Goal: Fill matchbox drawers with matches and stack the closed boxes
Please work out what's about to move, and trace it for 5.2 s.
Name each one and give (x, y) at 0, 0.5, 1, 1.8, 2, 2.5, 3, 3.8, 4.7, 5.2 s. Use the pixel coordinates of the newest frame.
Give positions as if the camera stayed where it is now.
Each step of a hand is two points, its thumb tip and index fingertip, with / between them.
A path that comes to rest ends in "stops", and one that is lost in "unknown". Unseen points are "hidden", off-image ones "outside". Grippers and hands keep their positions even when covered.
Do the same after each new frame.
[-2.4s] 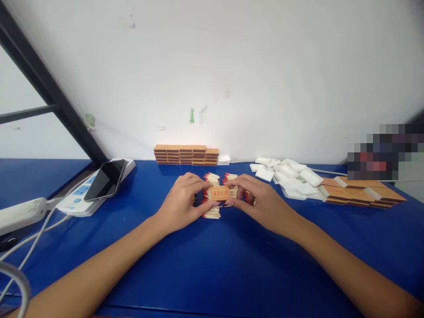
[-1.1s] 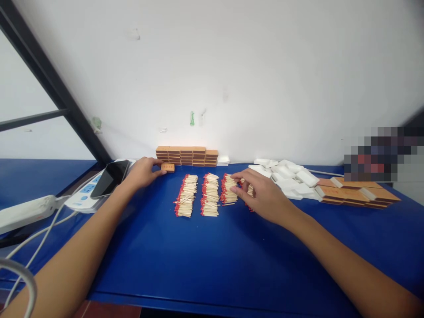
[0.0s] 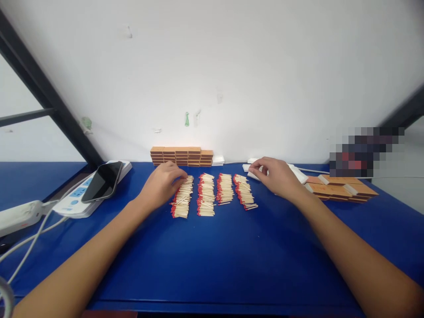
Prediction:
white matchbox drawer: (218, 159) (218, 159) (220, 171) (212, 190) (205, 183) (204, 184) (204, 186) (215, 196) (209, 189) (208, 189)
red-tipped match: hidden hidden hidden hidden hidden hidden (227, 204) (218, 199) hidden hidden
left hand: (187, 178)/(187, 180) (193, 185)/(193, 183) (203, 192)/(200, 177) (213, 202)/(209, 187) (207, 195)/(204, 181) (205, 194)/(201, 181) (204, 196)/(201, 182) (213, 206)/(213, 191) (209, 199)/(207, 184) (208, 200)/(207, 184)
right hand: (251, 168)/(251, 172) (223, 162)/(221, 161) (230, 175)/(231, 179) (224, 195)/(222, 198) (229, 196)/(228, 197) (234, 200)/(235, 204) (236, 197)/(239, 203) (226, 197)/(227, 201) (233, 198)/(235, 202) (236, 199)/(236, 203)

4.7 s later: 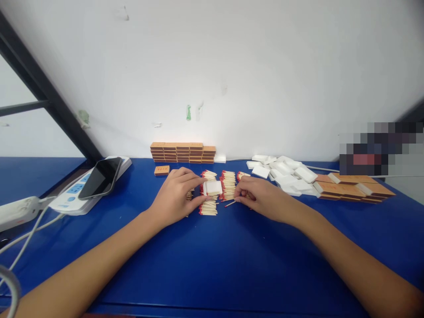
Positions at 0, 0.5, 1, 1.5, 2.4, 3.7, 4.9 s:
white matchbox drawer: (213, 187) (212, 187) (212, 187) (212, 186) (220, 194) (213, 188) (215, 190)
red-tipped match: (231, 203) (230, 203) (230, 205) (231, 204) (222, 197) hidden hidden
left hand: (212, 197)/(210, 182) (211, 198)/(210, 181) (210, 197)/(209, 180) (211, 196)/(208, 180) (218, 205)/(216, 187) (211, 198)/(211, 182) (214, 199)/(210, 184)
right hand: (237, 196)/(239, 201) (240, 197)/(241, 202) (243, 196)/(245, 204) (240, 203)/(240, 207) (228, 193)/(229, 197) (239, 197)/(241, 203) (240, 196)/(239, 201)

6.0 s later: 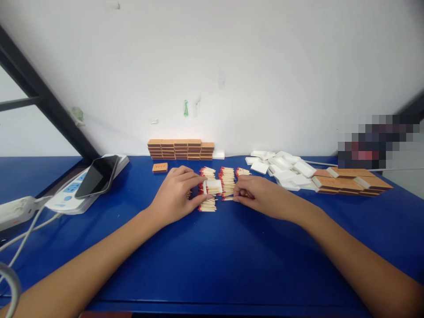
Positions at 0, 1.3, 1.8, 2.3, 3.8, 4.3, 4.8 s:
white matchbox drawer: (213, 186) (213, 187) (213, 188) (213, 189) (213, 189) (213, 190) (218, 195)
left hand: (212, 195)/(209, 181) (213, 197)/(209, 182) (213, 197)/(210, 182) (212, 198)/(209, 183) (212, 199)/(209, 184) (212, 199)/(210, 184) (219, 205)/(216, 188)
right hand: (237, 197)/(239, 201) (239, 193)/(237, 196) (237, 194)/(233, 198) (239, 198)/(241, 203) (238, 201)/(241, 204) (238, 195)/(242, 200) (226, 191)/(227, 195)

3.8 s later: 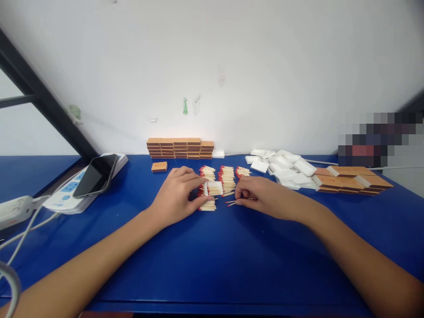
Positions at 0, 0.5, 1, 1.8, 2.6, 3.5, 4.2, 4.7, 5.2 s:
few red-tipped matches: (232, 203) (232, 197) (221, 195) hidden hidden hidden hidden hidden hidden
red-tipped match: hidden hidden hidden (228, 196) (220, 192) hidden hidden hidden hidden
left hand: (213, 198)/(209, 183) (212, 198)/(210, 183) (219, 204)/(216, 187) (214, 195)/(209, 181) (218, 201)/(215, 185) (211, 193)/(206, 179) stops
right hand: (238, 200)/(241, 203) (239, 194)/(242, 199) (227, 190)/(228, 194) (236, 194)/(238, 199) (227, 190)/(227, 194) (232, 190)/(233, 193) (234, 194)/(236, 196) (231, 188)/(233, 193) (232, 184)/(232, 188)

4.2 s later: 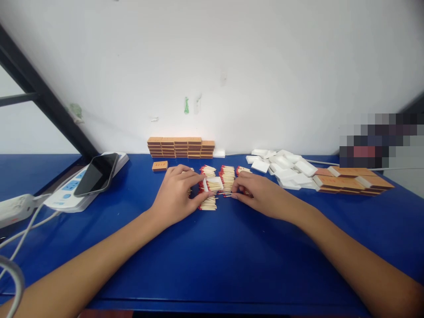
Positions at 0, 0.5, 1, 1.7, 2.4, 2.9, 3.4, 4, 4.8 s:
white matchbox drawer: (213, 184) (214, 185) (214, 183) (212, 182) (213, 184) (212, 184) (219, 192) (214, 183) (213, 183)
red-tipped match: hidden hidden hidden hidden (236, 205) (233, 201) (222, 192) hidden hidden
left hand: (213, 193)/(207, 181) (213, 195)/(209, 181) (213, 193)/(208, 179) (210, 190)/(208, 177) (212, 192)/(207, 178) (213, 193)/(207, 180) (219, 203)/(216, 186) (214, 193)/(209, 180) (214, 191)/(208, 179)
right hand: (235, 194)/(237, 196) (231, 187)/(234, 192) (233, 183)/(233, 188) (237, 189)/(239, 193) (241, 200)/(240, 200) (239, 198)/(244, 205) (228, 190)/(228, 195) (235, 184)/(234, 187) (237, 190)/(238, 196)

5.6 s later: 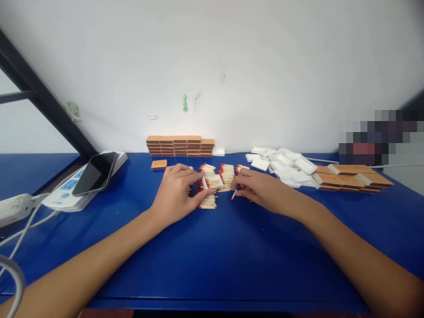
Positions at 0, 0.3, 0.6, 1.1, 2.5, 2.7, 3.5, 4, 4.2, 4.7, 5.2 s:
white matchbox drawer: (213, 181) (213, 182) (213, 182) (218, 189) (213, 179) (213, 180) (214, 181) (214, 181) (214, 181) (212, 182) (219, 188)
red-tipped match: (234, 194) (232, 194) (231, 180) (221, 188) hidden hidden hidden hidden hidden hidden hidden
left hand: (212, 190)/(207, 178) (212, 191)/(207, 178) (213, 192)/(207, 179) (218, 198)/(214, 183) (214, 189)/(207, 176) (213, 189)/(208, 176) (214, 190)/(208, 177) (213, 190)/(208, 177) (214, 190)/(208, 177) (212, 191)/(206, 178) (218, 198)/(214, 183)
right hand: (238, 190)/(237, 195) (239, 190)/(240, 197) (236, 182)/(239, 187) (227, 190)/(227, 192) (235, 184)/(234, 188) (232, 190)/(231, 193) (233, 190)/(233, 194) (233, 190)/(233, 193) (232, 189)/(233, 193) (237, 182)/(239, 185) (231, 182)/(231, 185)

